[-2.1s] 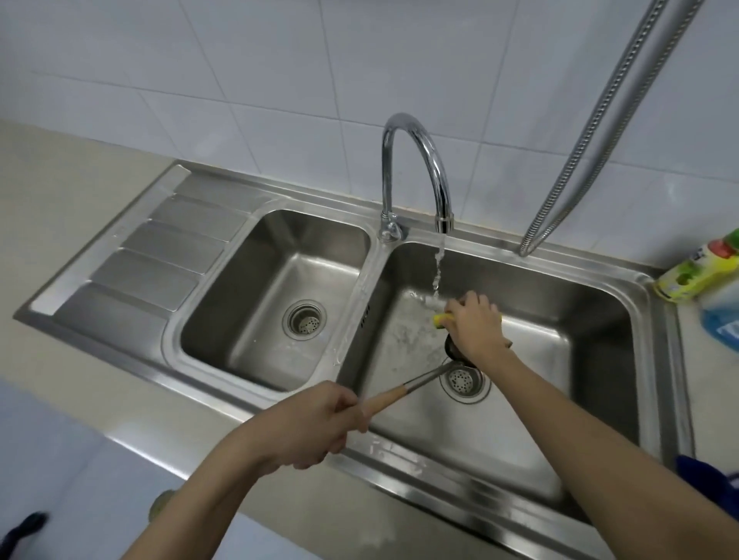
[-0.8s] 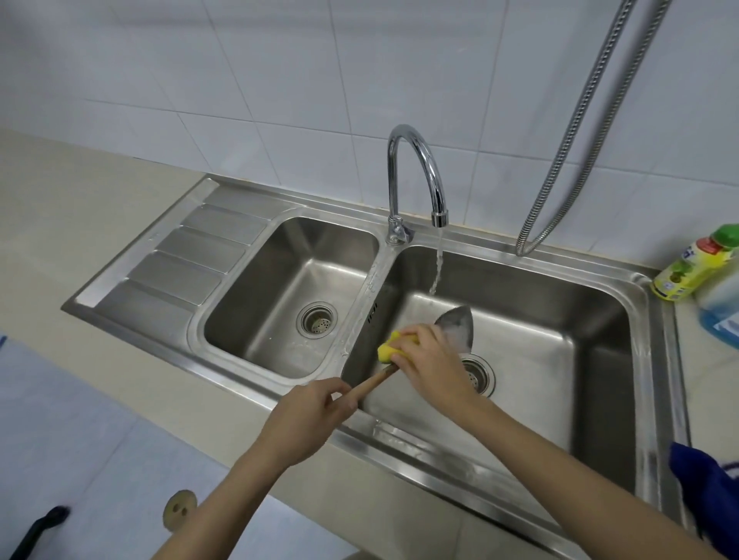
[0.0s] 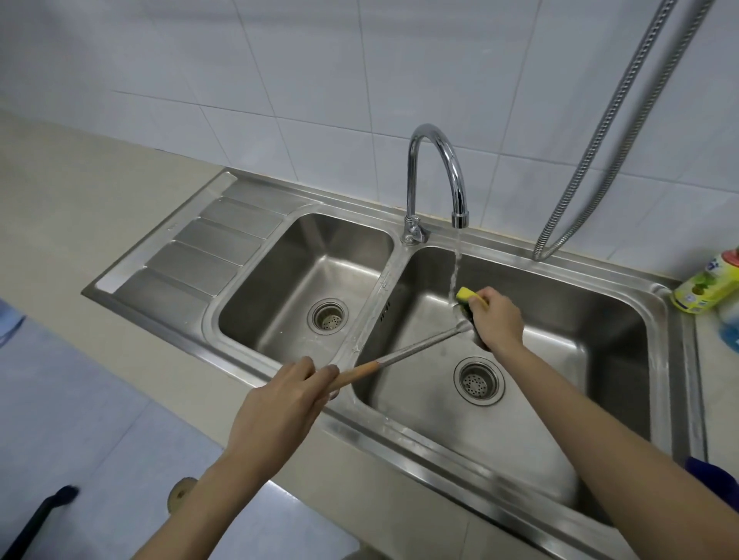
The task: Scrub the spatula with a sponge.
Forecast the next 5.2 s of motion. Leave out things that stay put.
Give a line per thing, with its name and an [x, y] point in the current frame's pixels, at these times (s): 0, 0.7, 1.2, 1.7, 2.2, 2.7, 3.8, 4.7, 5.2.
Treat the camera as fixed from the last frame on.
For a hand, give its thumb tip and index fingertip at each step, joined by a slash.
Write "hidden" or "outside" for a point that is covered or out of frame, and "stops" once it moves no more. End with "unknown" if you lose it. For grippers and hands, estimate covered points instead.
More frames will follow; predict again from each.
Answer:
metal spatula with wooden handle: [400, 354] [410, 357] [405, 362] [403, 356] [405, 351] [427, 377] [424, 369] [413, 343] [437, 366]
yellow sponge: [468, 297] [471, 304] [439, 296] [461, 283] [436, 312] [467, 325] [454, 329] [485, 306] [503, 317]
left hand: [330, 396]/[334, 380] [341, 408]/[346, 392] [359, 405]/[362, 421] [355, 397]/[363, 418] [372, 387]/[382, 409] [396, 402]/[396, 428] [376, 400]/[377, 391] [376, 382]/[373, 397] [386, 389]/[393, 414]
right hand: [472, 297]/[471, 303] [474, 304]/[473, 307] [439, 306]/[439, 294] [468, 287]/[471, 284] [443, 321]/[446, 314] [475, 326]/[479, 321] [463, 323]/[463, 322] [484, 313]/[485, 309] [502, 333]/[505, 322]

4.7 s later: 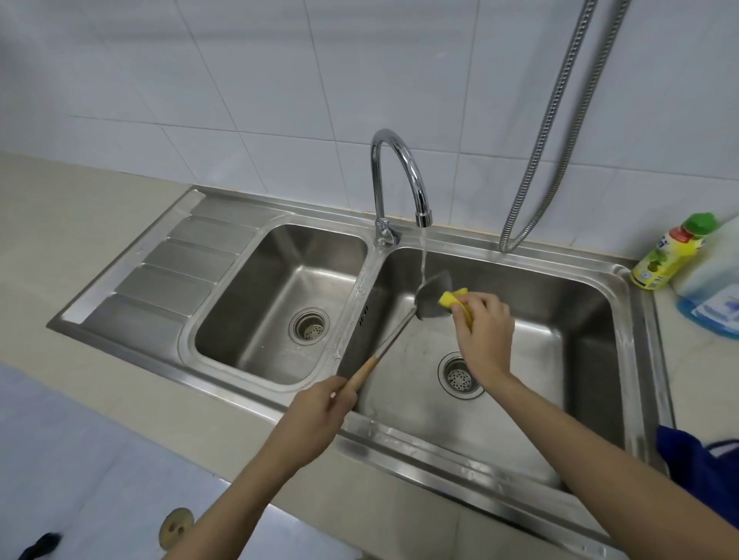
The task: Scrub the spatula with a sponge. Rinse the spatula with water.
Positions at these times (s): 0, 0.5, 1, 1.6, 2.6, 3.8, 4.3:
metal spatula with wooden handle: [388, 343] [412, 363] [436, 350] [394, 349] [397, 331] [389, 339] [400, 337]
yellow sponge: [455, 300] [474, 309] [658, 355] [683, 385] stops
left hand: [354, 385]/[353, 401] [364, 391]/[373, 415] [391, 382]/[396, 401] [364, 388]/[371, 407] [383, 356]/[392, 368] [348, 374]/[360, 371] [364, 377]/[380, 376]
right hand: [457, 307]/[457, 303] [476, 325]/[478, 314] [662, 362]/[679, 359] [459, 321]/[463, 324] [395, 300]/[409, 284] [425, 340]/[442, 298] [437, 295]/[442, 286]

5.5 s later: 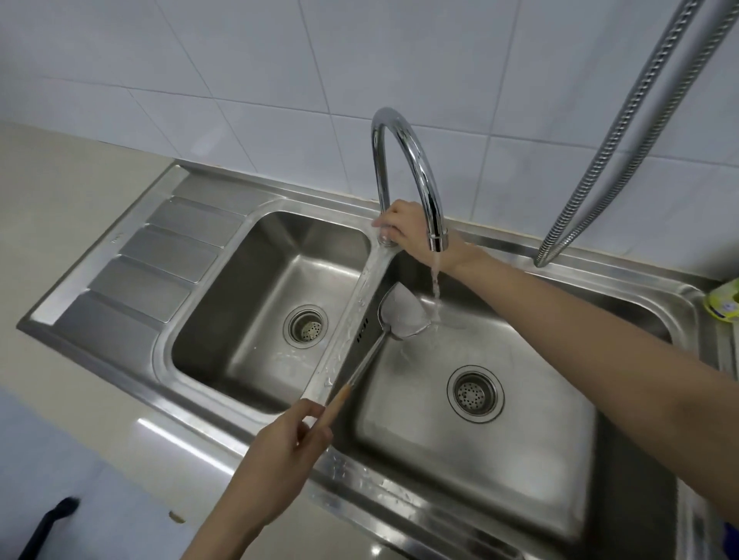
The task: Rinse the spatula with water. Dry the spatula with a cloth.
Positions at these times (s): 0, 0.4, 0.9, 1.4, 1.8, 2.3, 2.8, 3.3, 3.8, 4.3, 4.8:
metal spatula with wooden handle: [361, 368] [371, 361] [440, 392] [506, 450] [529, 460] [571, 475] [519, 478] [489, 467] [496, 470] [505, 455] [505, 486]
dark blue cloth: [732, 539] [732, 539] [732, 539] outside outside [627, 360] [577, 340] [550, 315] [532, 343] [549, 341] [585, 305]
left hand: [328, 419]/[331, 421] [335, 418]/[341, 409] [404, 437]/[397, 450] [449, 496]/[442, 493] [470, 502]/[463, 496] [496, 528]/[489, 516] [450, 541]/[439, 532] [425, 528]/[417, 522] [445, 523]/[438, 516] [450, 517]/[445, 513] [435, 544]/[428, 543]
right hand: [380, 225]/[378, 230] [399, 210]/[398, 214] [571, 383]/[561, 369] outside outside [589, 377]/[606, 357] [567, 367]/[579, 340] [563, 337]/[577, 325] [530, 360]/[539, 368] [562, 360]/[565, 356] [607, 315]/[610, 328]

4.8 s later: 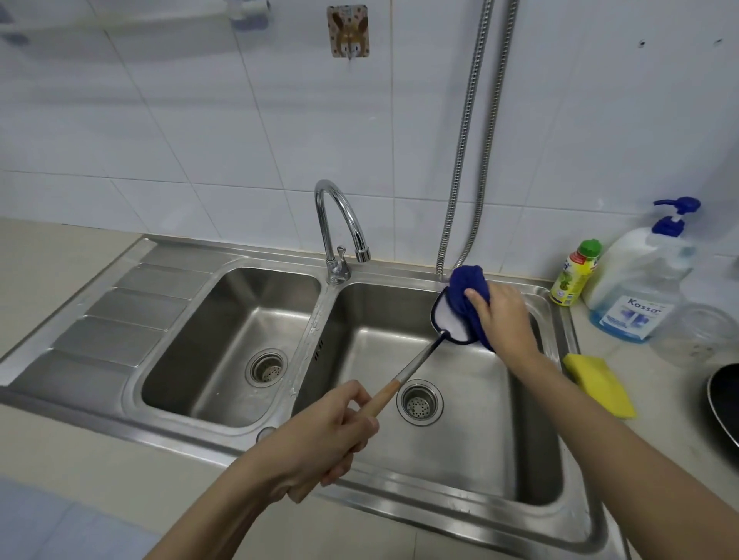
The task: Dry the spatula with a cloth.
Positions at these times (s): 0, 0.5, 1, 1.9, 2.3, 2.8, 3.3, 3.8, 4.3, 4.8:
metal spatula with wooden handle: [410, 369] [409, 364] [398, 368] [391, 368] [391, 364] [386, 365] [385, 376] [395, 381] [389, 357] [390, 371]
dark blue cloth: [469, 297] [432, 309] [440, 323] [464, 296] [465, 301] [424, 310] [421, 284] [443, 293] [426, 287] [417, 304]
left hand: [373, 414]/[369, 418] [379, 407]/[374, 410] [363, 406]/[355, 416] [344, 414]/[333, 415] [346, 408]/[333, 411] [354, 399]/[342, 407] [344, 427]/[330, 432] [349, 427]/[336, 434] [353, 393]/[369, 422] [368, 404]/[371, 432]
right hand: [472, 290]/[478, 302] [434, 309]/[442, 307] [441, 308]/[444, 327] [471, 266]/[465, 287] [475, 265]/[469, 291] [412, 306]/[420, 312] [422, 274]/[437, 288] [443, 274]/[450, 293] [429, 282]/[431, 281] [423, 303]/[430, 296]

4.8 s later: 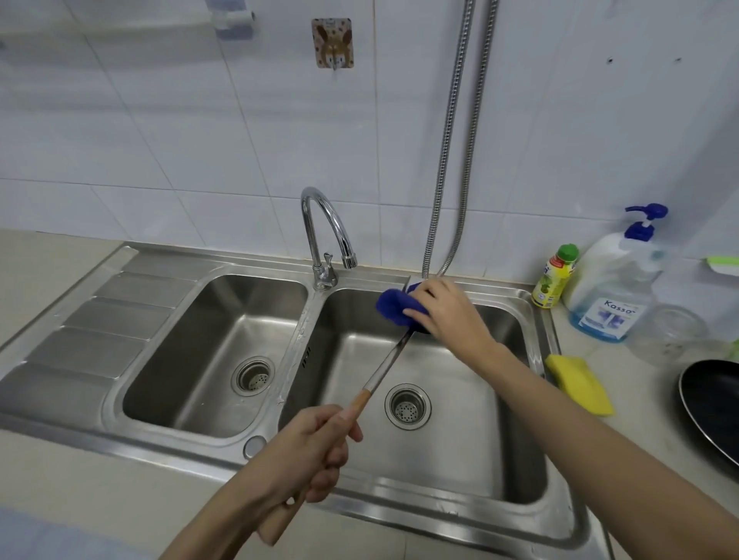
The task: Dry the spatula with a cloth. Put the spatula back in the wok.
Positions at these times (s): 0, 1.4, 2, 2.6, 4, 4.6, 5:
metal spatula with wooden handle: [378, 375] [557, 415] outside hidden hidden hidden outside
dark blue cloth: [403, 308] [635, 457] stops
left hand: [356, 409]/[360, 437] [507, 429]/[503, 456] outside unknown
right hand: [409, 307]/[417, 301] [622, 387]/[582, 396] outside unknown

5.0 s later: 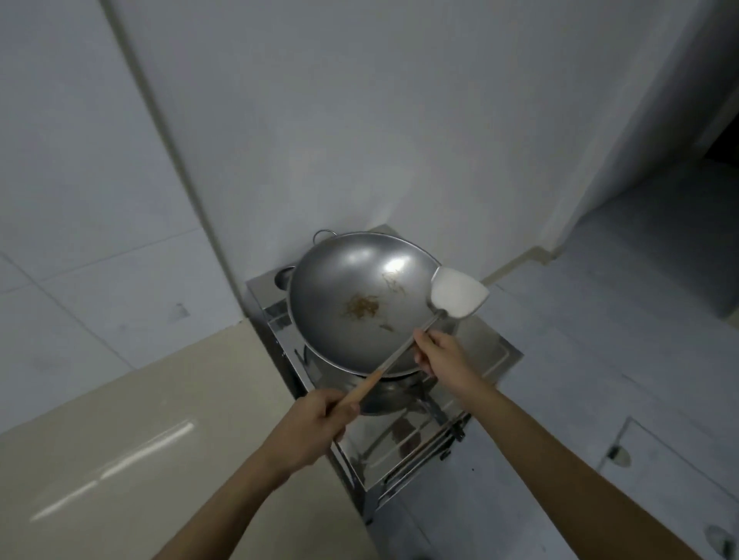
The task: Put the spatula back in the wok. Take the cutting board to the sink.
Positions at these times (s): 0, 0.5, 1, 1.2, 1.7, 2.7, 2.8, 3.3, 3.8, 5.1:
metal spatula with wooden handle: [393, 358] [367, 338] [384, 332] [386, 333] [387, 333] hidden hidden hidden hidden hidden
left hand: [356, 401]/[352, 421] [354, 377]/[355, 399] [380, 356]/[376, 388] [382, 356]/[380, 388] [359, 364]/[363, 381] unknown
right hand: [417, 330]/[414, 352] [464, 304]/[468, 316] [459, 321]/[460, 327] [461, 322]/[461, 326] [435, 303]/[435, 308] outside outside outside outside outside

